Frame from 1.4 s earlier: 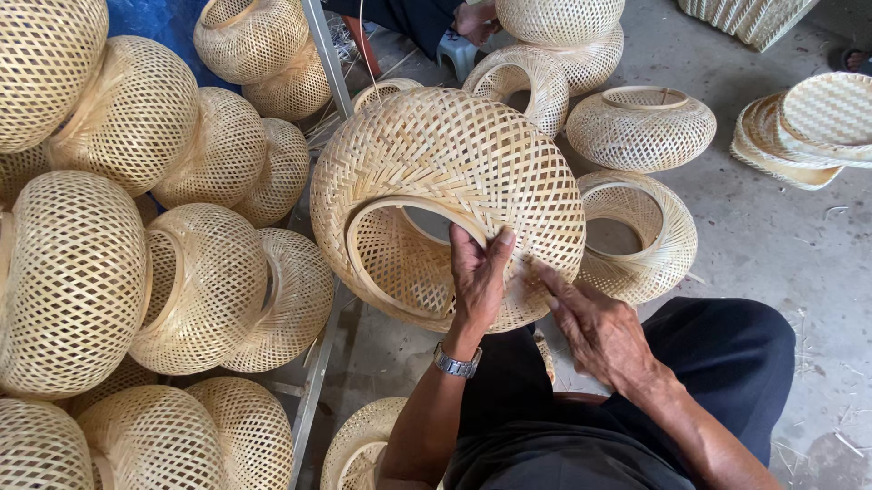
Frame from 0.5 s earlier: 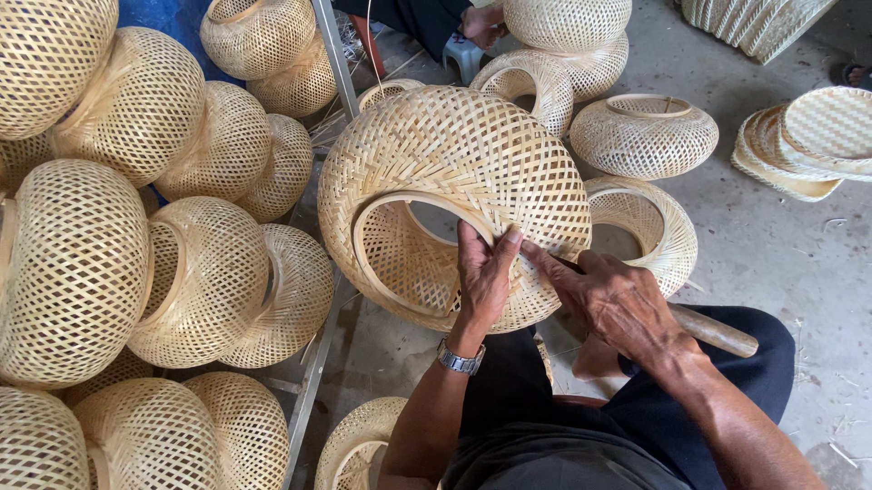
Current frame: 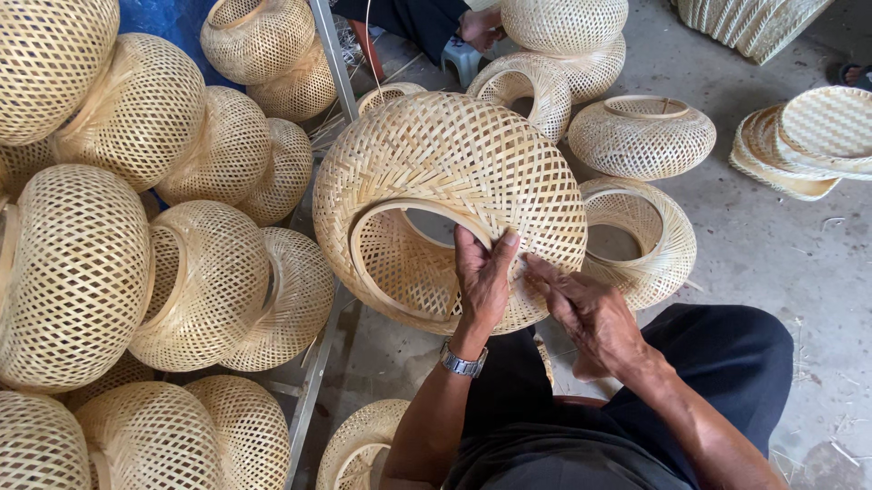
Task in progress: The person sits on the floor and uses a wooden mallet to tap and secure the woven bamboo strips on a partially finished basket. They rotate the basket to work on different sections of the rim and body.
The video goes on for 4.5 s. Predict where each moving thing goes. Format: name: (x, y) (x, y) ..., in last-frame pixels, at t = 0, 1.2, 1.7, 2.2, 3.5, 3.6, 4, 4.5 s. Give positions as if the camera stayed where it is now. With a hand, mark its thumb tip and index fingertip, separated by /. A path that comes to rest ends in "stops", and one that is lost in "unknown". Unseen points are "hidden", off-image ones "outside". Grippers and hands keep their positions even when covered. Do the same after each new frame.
knife with wooden handle: hidden (603, 318) (615, 292) (642, 309) (577, 308) stops
left hand: (509, 237)/(489, 207) (502, 235)/(487, 207) (498, 234)/(487, 207) (514, 233)/(505, 210) (500, 228)/(497, 208) (499, 229)/(498, 209) (492, 229)/(492, 211) (499, 232)/(499, 213)
right hand: (545, 297)/(533, 261) (533, 290)/(528, 253) (582, 283)/(595, 235) (555, 287)/(535, 242) (530, 288)/(531, 243) (529, 289)/(525, 252) (555, 276)/(567, 232) (527, 288)/(525, 252)

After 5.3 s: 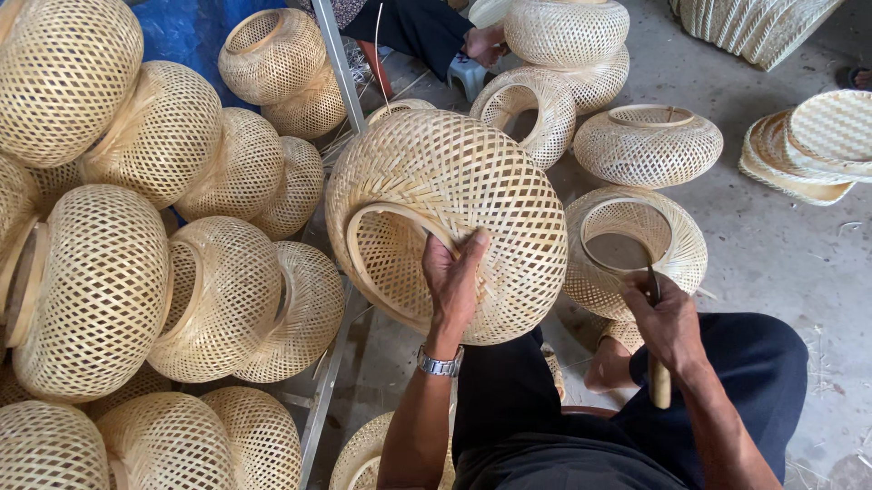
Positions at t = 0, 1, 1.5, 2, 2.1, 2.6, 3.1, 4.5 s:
round woven bamboo basket: (446, 225) (492, 234) (513, 244) (511, 242) (509, 237) (500, 223) (511, 238) (539, 231)
knife with wooden handle: (657, 333) (649, 298) (633, 315) (652, 306) (673, 302) (638, 307) (647, 285) (639, 382)
left hand: (482, 236)/(470, 217) (481, 237)/(482, 212) (493, 237)/(496, 217) (484, 234)/(491, 213) (479, 233)/(485, 212) (461, 228)/(464, 207) (455, 220)/(468, 207) (447, 242)/(480, 225)
right hand: (623, 288)/(625, 278) (600, 285)/(586, 259) (593, 320)/(576, 279) (603, 301)/(594, 265) (634, 261)/(640, 237) (594, 274)/(600, 248) (587, 298)/(567, 273) (621, 331)/(593, 281)

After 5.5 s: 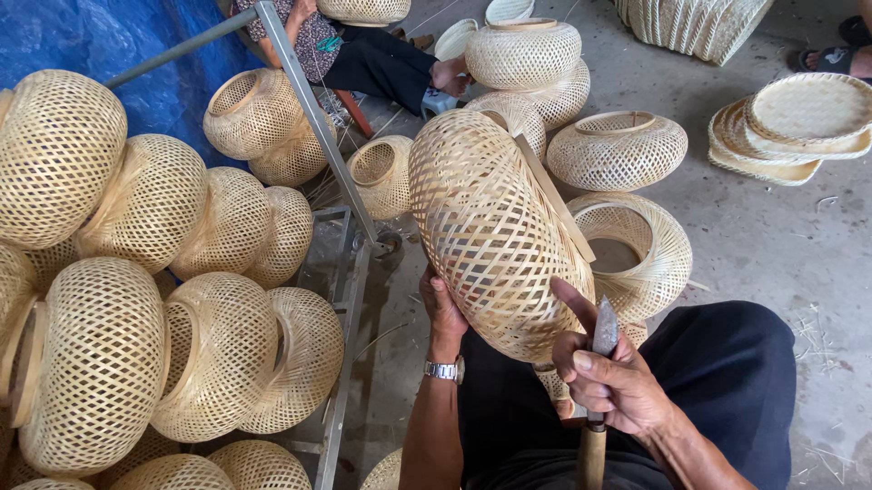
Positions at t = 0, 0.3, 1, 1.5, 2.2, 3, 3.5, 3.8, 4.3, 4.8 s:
round woven bamboo basket: (501, 235) (491, 235) (453, 248) (454, 250) (474, 264) (484, 267) (499, 271) (500, 272) (487, 251) (475, 242)
knife with wooden handle: (597, 399) (606, 381) (602, 346) (611, 306) (588, 301) (616, 290) (629, 306) (623, 309) (652, 330) (627, 377)
left hand: (435, 285)/(453, 249) (426, 288)/(446, 250) (407, 303)/(432, 274) (414, 260)/(420, 246) (432, 254)/(442, 240) (449, 256)/(457, 240) (465, 264)/(471, 245) (469, 263)/(476, 251) (440, 258)/(448, 241) (430, 260)/(432, 238)
right hand: (577, 357)/(558, 288) (585, 337)/(565, 285) (520, 321)/(541, 232) (558, 302)/(558, 261) (542, 333)/(530, 292) (565, 313)/(544, 287) (593, 349)/(546, 299) (582, 349)/(553, 300) (609, 293)/(601, 279) (594, 318)/(582, 320)

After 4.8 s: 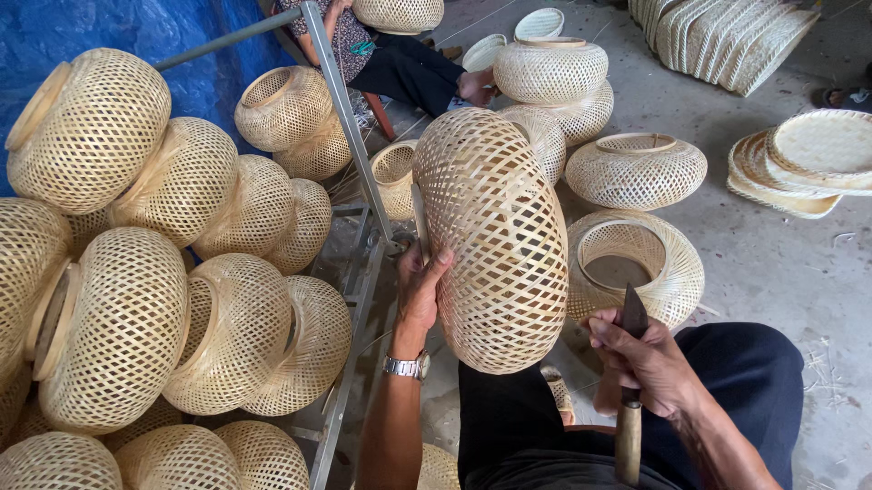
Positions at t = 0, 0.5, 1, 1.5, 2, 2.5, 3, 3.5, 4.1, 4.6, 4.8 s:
round woven bamboo basket: (490, 241) (469, 238) (448, 235) (449, 223) (454, 220) (456, 206) (460, 202) (456, 211) (491, 237) (480, 243) (474, 243)
knife with wooden handle: (631, 385) (606, 335) (601, 334) (597, 333) (593, 332) (596, 306) (601, 307) (627, 319) (654, 331) (600, 297) (586, 295)
left hand: (446, 254)/(449, 234) (474, 278)/(457, 254) (490, 289)/(461, 264) (505, 277)/(473, 252) (496, 263)/(465, 240) (507, 265)/(474, 241) (516, 268)/(481, 244) (520, 268)/(486, 246) (482, 262)/(478, 256) (460, 267)/(456, 250) (458, 273)/(455, 256)
right hand: (602, 325)/(590, 327) (584, 308)/(579, 258) (560, 306)/(563, 256) (574, 288)/(575, 254) (575, 297)/(572, 261) (567, 283)/(597, 224) (572, 282)/(601, 215) (572, 286)/(570, 237) (622, 271)/(629, 260) (551, 284)/(550, 262) (543, 288)/(546, 255)

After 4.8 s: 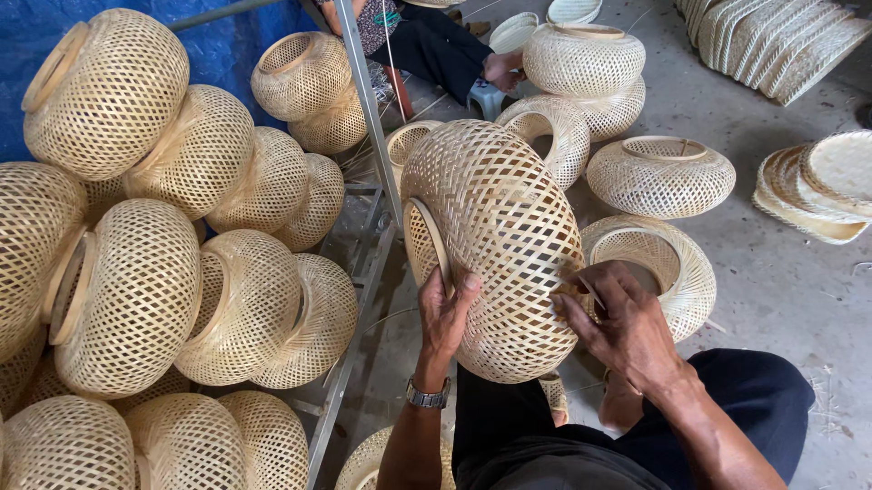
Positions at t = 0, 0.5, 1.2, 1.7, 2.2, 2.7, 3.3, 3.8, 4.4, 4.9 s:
round woven bamboo basket: (492, 250) (488, 257) (485, 259) (497, 248) (506, 255) (502, 260) (518, 260) (560, 268) (574, 272) (577, 277)
knife with wooden handle: (608, 321) (613, 320) hidden hidden (617, 331) (612, 320) (653, 328) (690, 348) (739, 374) (738, 374)
left hand: (473, 281)/(470, 260) (463, 290)/(460, 264) (411, 257)/(435, 239) (453, 242)/(461, 233) (448, 236)/(455, 232) (438, 237)/(451, 231) (462, 237)/(472, 235) (508, 244)/(521, 239) (515, 245)/(531, 237) (518, 244)/(534, 238)
right hand: (563, 308)/(569, 274) (563, 308)/(573, 280) (533, 345)/(578, 255) (567, 332)/(586, 278) (562, 326)/(572, 282) (590, 301)/(588, 256) (591, 314)/(580, 265) (679, 320)/(680, 273) (647, 353)/(658, 278) (639, 362)/(628, 293)

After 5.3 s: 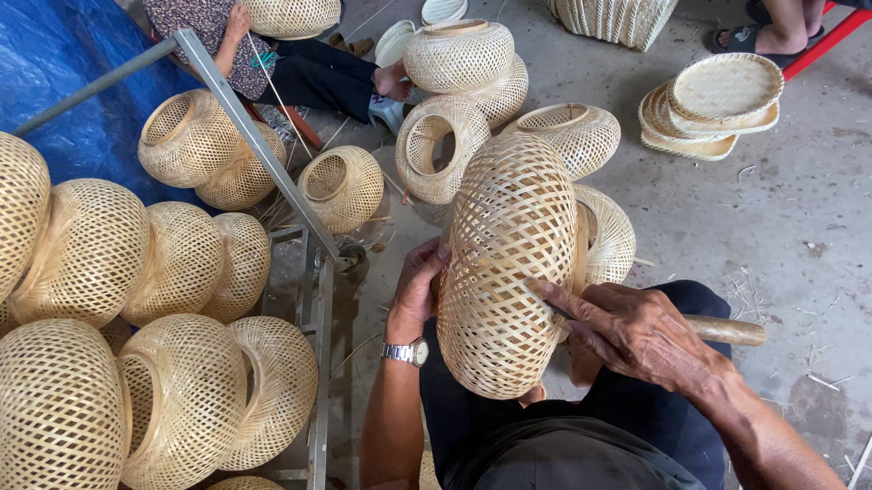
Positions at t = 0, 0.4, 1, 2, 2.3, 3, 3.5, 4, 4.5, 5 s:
round woven bamboo basket: (508, 265) (506, 267) (500, 261) (520, 268) (518, 270) (503, 243) (505, 243) (501, 248) (504, 250) (512, 244)
knife with wooden handle: (654, 321) (635, 331) (768, 299) (653, 318) (670, 301) (644, 338) (619, 360) (620, 354) (763, 356) (664, 342)
left hand: (443, 251)/(461, 240) (445, 250)/(461, 240) (437, 250)/(450, 239) (461, 250)/(476, 242) (456, 250)/(471, 242) (424, 246)/(443, 238) (431, 244)/(449, 236) (429, 250)/(446, 239) (439, 251)/(449, 243) (448, 248)/(458, 231)
right hand: (578, 335)/(543, 281) (582, 319)/(562, 276) (739, 270)/(783, 238) (577, 315)/(560, 269) (638, 265)/(645, 228) (607, 315)/(613, 263) (576, 310)/(573, 267) (607, 288)/(598, 259) (815, 284)/(779, 284) (621, 303)/(616, 295)

